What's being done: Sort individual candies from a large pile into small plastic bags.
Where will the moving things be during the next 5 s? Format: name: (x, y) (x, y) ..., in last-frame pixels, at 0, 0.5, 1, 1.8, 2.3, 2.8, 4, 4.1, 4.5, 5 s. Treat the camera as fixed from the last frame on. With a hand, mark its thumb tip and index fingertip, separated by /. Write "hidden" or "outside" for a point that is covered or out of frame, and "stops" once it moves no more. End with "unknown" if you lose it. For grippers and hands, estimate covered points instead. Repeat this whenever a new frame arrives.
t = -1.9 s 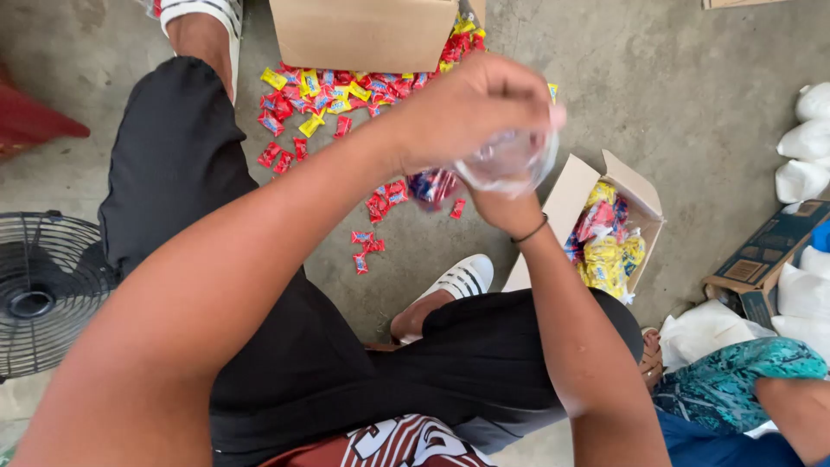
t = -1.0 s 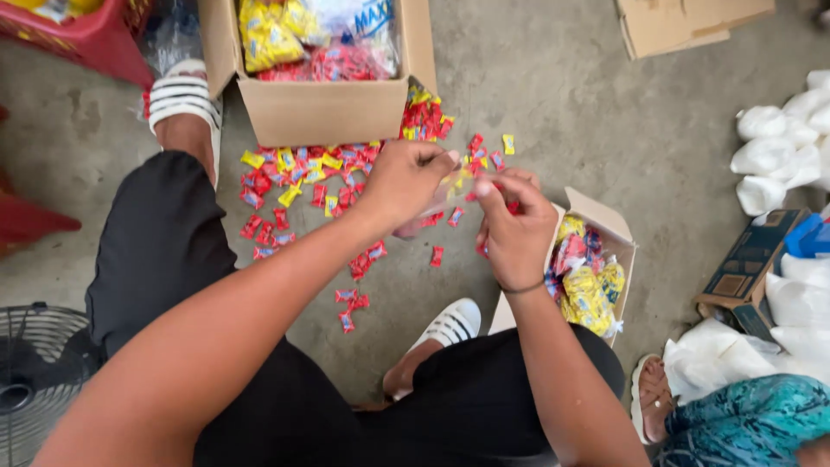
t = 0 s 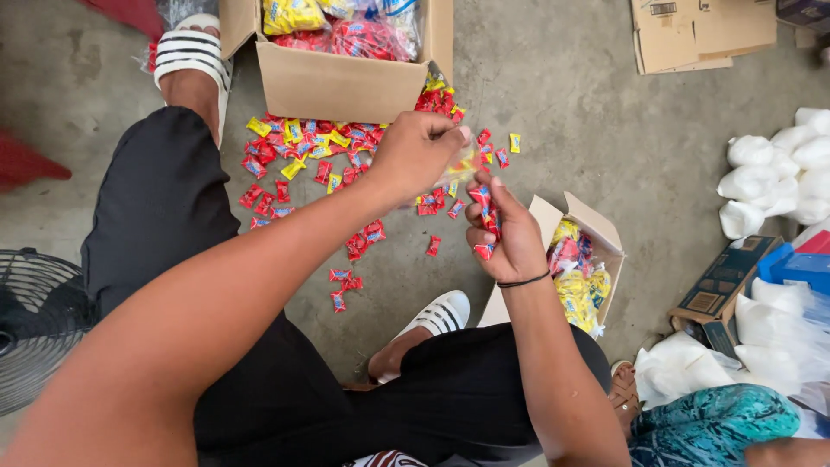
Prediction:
clear plastic bag with blue logo: (454, 174) (427, 211) (451, 182) (453, 185) (428, 216) (373, 168) (431, 221) (438, 227) (473, 198) (445, 186)
handful of red wrapped candies: (485, 215) (498, 195) (513, 213) (503, 221) (500, 219) (486, 207) (485, 180) (483, 189) (485, 198) (488, 208)
left hand: (466, 131)/(458, 147) (475, 158)/(472, 168) (477, 144)/(475, 160) (466, 153)/(458, 161) (476, 161)/(465, 173) (476, 161)/(469, 171) (484, 162)/(479, 176) (486, 163)/(481, 180) (474, 171)/(466, 173) (448, 151)/(446, 144)
right hand: (501, 181)/(483, 178) (484, 188)/(484, 175) (527, 171)/(520, 176) (520, 197)/(503, 173) (515, 188)/(495, 168) (484, 192)/(482, 171) (488, 198)/(496, 180) (486, 203)/(493, 181) (502, 199)/(497, 192) (495, 205)/(508, 186)

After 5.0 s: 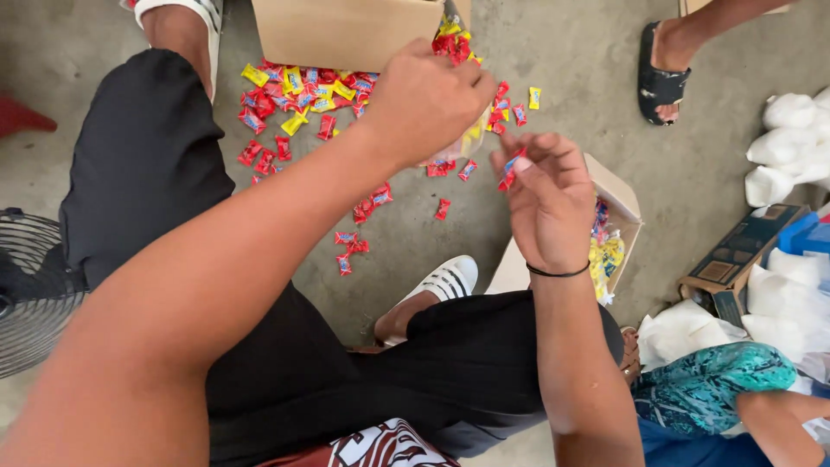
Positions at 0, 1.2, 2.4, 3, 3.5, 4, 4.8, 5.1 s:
clear plastic bag with blue logo: (462, 143) (469, 110) (485, 138) (452, 179) (489, 154) stops
handful of red wrapped candies: hidden hidden (577, 171) (517, 172) (537, 169) (544, 161) (533, 158) (544, 156)
left hand: (468, 100)/(466, 92) (463, 58)/(459, 49) (505, 92)/(483, 100) (505, 118)/(483, 129) (502, 109)/(484, 127) (500, 108)/(488, 123) (495, 105)/(480, 124) (497, 104)/(480, 121)
right hand: (519, 167)/(537, 145) (382, 191)/(386, 171) (581, 158)/(586, 140) (512, 165)/(523, 134) (530, 144)/(530, 134) (556, 137)/(538, 121) (552, 145)/(534, 123) (563, 132)/(549, 130)

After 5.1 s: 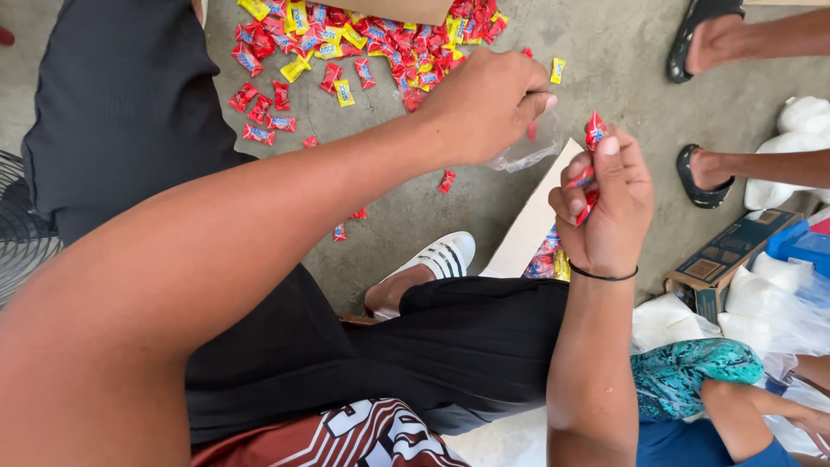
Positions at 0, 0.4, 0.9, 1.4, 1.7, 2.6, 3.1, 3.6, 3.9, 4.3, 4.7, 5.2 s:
clear plastic bag with blue logo: (525, 150) (527, 147) (520, 154) (637, 130) (548, 159) (548, 167) (581, 184) (563, 159) (543, 148) (527, 136) (531, 133) (517, 112)
handful of red wrapped candies: (589, 163) (563, 199) (563, 141) hidden hidden hidden hidden hidden hidden hidden hidden hidden
left hand: (551, 98)/(526, 115) (551, 98)/(526, 115) (552, 95)/(530, 109) (675, 54)/(660, 96) (675, 21)/(664, 65) (544, 131)/(554, 91) (479, 224)/(527, 81) (577, 156)/(586, 118) (545, 145)/(561, 99) (523, 115)/(534, 91) (518, 138)/(543, 102) (495, 64)/(506, 69)
right hand: (616, 142)/(599, 136) (594, 141)/(580, 125) (568, 150)/(594, 119) (488, 156)/(494, 145) (484, 186)/(483, 174) (619, 161)/(591, 182) (659, 198)/(639, 199) (664, 177)/(656, 173) (640, 155)/(606, 169) (638, 156)/(613, 160) (632, 154)/(607, 136) (625, 140)/(593, 131)

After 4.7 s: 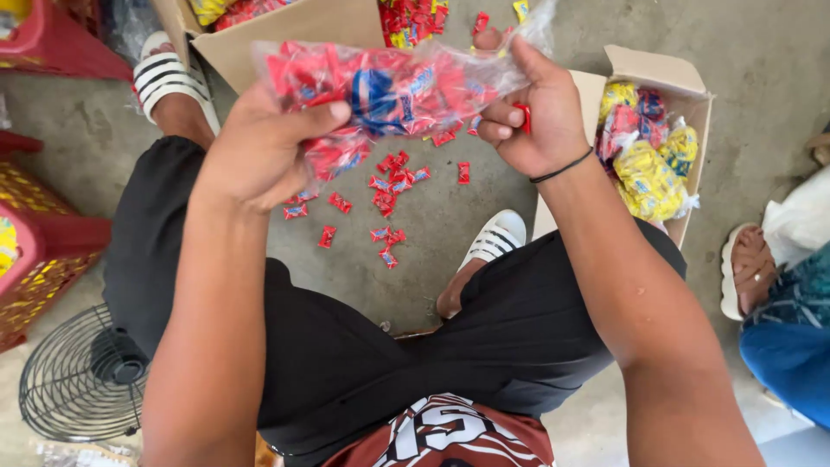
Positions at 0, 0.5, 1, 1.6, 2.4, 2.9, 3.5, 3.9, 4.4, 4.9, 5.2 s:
clear plastic bag with blue logo: (389, 93) (395, 81) (406, 136) (393, 135) (391, 108) (454, 56) (454, 35) (426, 59) (371, 101) (336, 58) (316, 42)
left hand: (344, 110)/(352, 70) (317, 67)/(348, 60) (387, 125)/(368, 145) (392, 119)/(379, 129) (368, 63)/(369, 80) (394, 119)/(403, 85) (349, 49)/(359, 23) (336, 66)/(337, 58) (327, 86)/(326, 77) (286, 63)/(284, 65) (286, 39)/(285, 51)
right hand: (525, 40)/(489, 44) (532, 29)/(500, 44) (435, 135)/(431, 138) (445, 149)/(448, 160) (431, 100)/(427, 96) outside outside outside (416, 70)/(421, 78) (368, 157)/(372, 128) (377, 154)/(377, 136)

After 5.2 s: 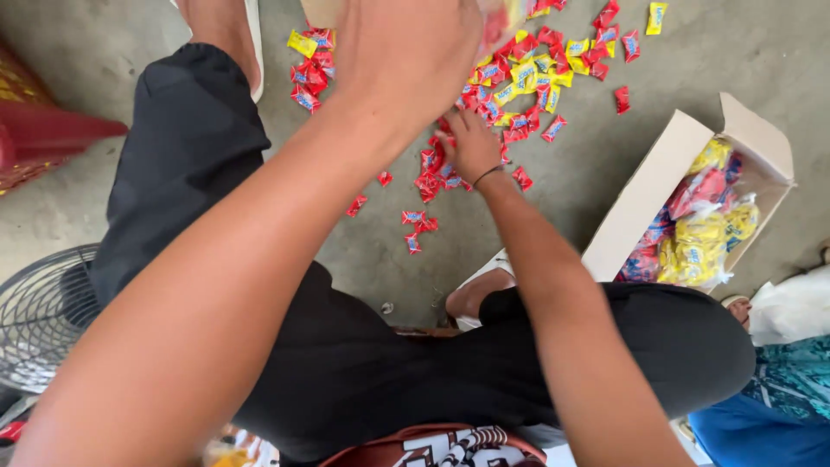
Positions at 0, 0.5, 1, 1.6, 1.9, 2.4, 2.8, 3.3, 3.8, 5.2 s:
clear plastic bag with blue logo: (499, 23) (523, 82) (528, 140) (610, 127) (597, 124) (594, 129) (589, 133) (592, 136) (590, 148) (584, 155)
handful of red wrapped candies: (447, 135) (593, 165) (658, 143) (698, 155) (705, 152) (666, 152) (655, 159) (696, 163) (642, 175) (659, 161)
left hand: (463, 4)/(449, 16) (500, 43)/(502, 26) (553, 89)/(547, 82) (608, 77)/(609, 75) (598, 71)/(599, 74) (597, 78)/(597, 79) (599, 88)/(600, 82) (598, 87)/(597, 83) (604, 91)/(599, 85) (601, 92)/(593, 87)
right hand: (441, 132)/(449, 112) (608, 143)/(579, 128) (655, 134)/(652, 127) (704, 117)/(691, 108) (770, 115)/(709, 118) (652, 136)/(645, 114) (626, 135)/(622, 123) (706, 132)/(662, 102) (644, 143)/(638, 90) (662, 120)/(644, 99)

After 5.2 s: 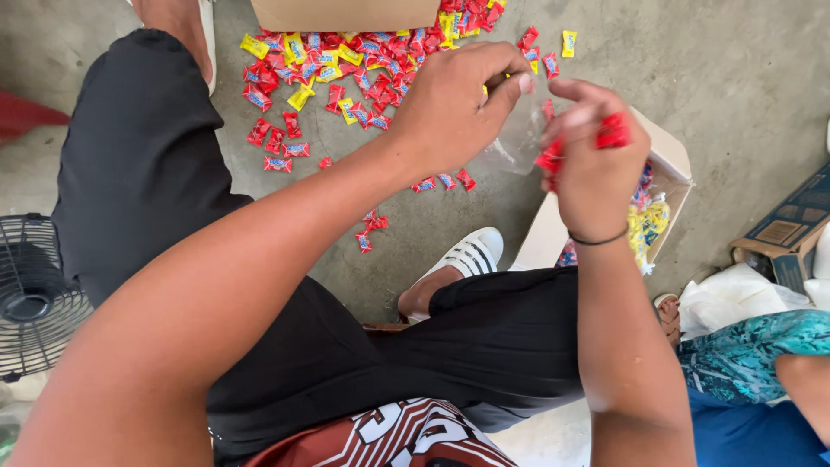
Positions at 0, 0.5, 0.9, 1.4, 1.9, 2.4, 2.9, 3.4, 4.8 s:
clear plastic bag with blue logo: (516, 137) (518, 136) (516, 141) (515, 133) (520, 123) (520, 128) (520, 129) (510, 127) (509, 120)
handful of red wrapped candies: (577, 143) (593, 140) (585, 158) (591, 133) (619, 164) (591, 134) (590, 126) (565, 144) (554, 135)
right hand: (576, 106)/(563, 91) (590, 126)/(591, 85) (565, 129)/(564, 100) (605, 114)/(563, 115) (646, 103)/(606, 102) (592, 130)/(601, 91) (570, 110)/(558, 94) (534, 136)/(545, 102) (521, 132)/(541, 118)

